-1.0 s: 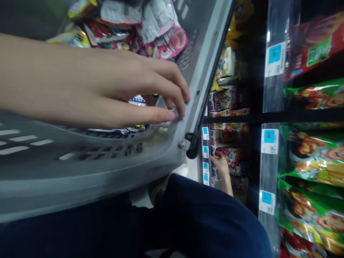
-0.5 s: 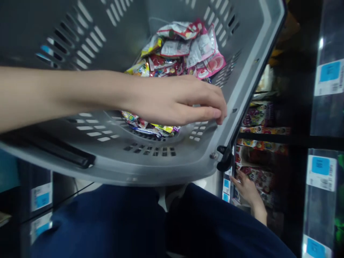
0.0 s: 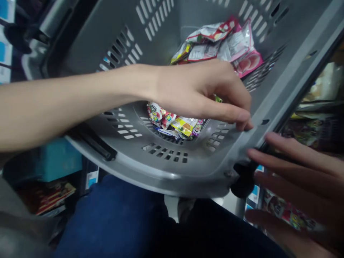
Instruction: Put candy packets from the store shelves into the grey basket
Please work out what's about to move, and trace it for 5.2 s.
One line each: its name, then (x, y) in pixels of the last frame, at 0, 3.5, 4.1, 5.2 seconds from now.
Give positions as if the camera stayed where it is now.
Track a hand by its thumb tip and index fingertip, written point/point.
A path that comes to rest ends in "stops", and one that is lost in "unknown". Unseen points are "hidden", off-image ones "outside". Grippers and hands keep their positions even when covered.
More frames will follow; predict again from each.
grey shopping basket: (180, 97) hidden (256, 144) (256, 144)
red and white candy packet: hidden (165, 159) hidden (160, 136)
right hand: (241, 209)/(239, 175) (160, 157)/(167, 149) unknown

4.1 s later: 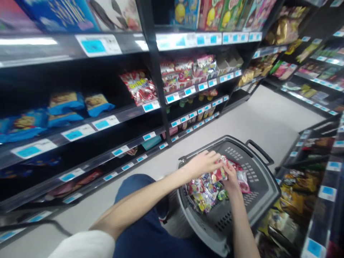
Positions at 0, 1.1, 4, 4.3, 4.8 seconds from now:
red and white candy packet: (221, 168) (207, 173) (205, 164) (204, 170) (199, 111)
left hand: (212, 167)/(217, 164) (186, 113)/(186, 109) (206, 169)/(203, 163) (204, 176)/(211, 170) (193, 118)/(199, 111)
right hand: (222, 164)/(220, 161) (212, 165)/(209, 167) (204, 170)/(206, 166) (203, 171)/(200, 167) (198, 181)/(197, 172)

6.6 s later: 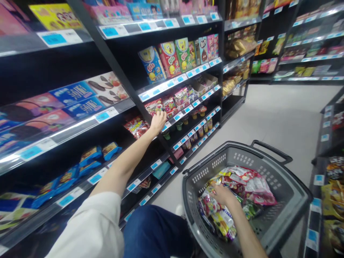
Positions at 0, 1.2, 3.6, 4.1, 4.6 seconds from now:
red and white candy packet: (154, 108) (159, 113) (149, 120) stops
left hand: (165, 119)/(165, 113) (162, 116)/(160, 108) (228, 242)/(237, 242) (204, 182)/(206, 171) (203, 183)/(203, 171)
right hand: (212, 194)/(212, 187) (211, 195)/(211, 188) (224, 206)/(225, 197) (220, 183)/(221, 183) (219, 169)/(223, 171)

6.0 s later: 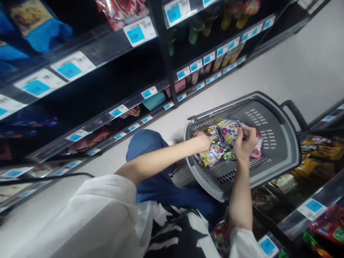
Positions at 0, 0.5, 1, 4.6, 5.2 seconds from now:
purple and white fruit candy packet: (228, 134) (229, 130) (234, 125) hidden hidden
right hand: (240, 128)/(241, 129) (234, 129)/(233, 129) (234, 129)/(232, 129) unknown

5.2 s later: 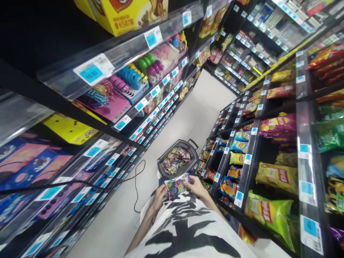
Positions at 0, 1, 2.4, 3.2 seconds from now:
purple and white fruit candy packet: (177, 186) (201, 132) (199, 119) (198, 128)
left hand: (168, 185)/(168, 191) (195, 138)/(195, 140) (190, 123)/(188, 130) (198, 130)/(196, 125)
right hand: (183, 184)/(182, 180) (205, 124)/(201, 122) (207, 110)/(207, 116) (204, 117)/(200, 121)

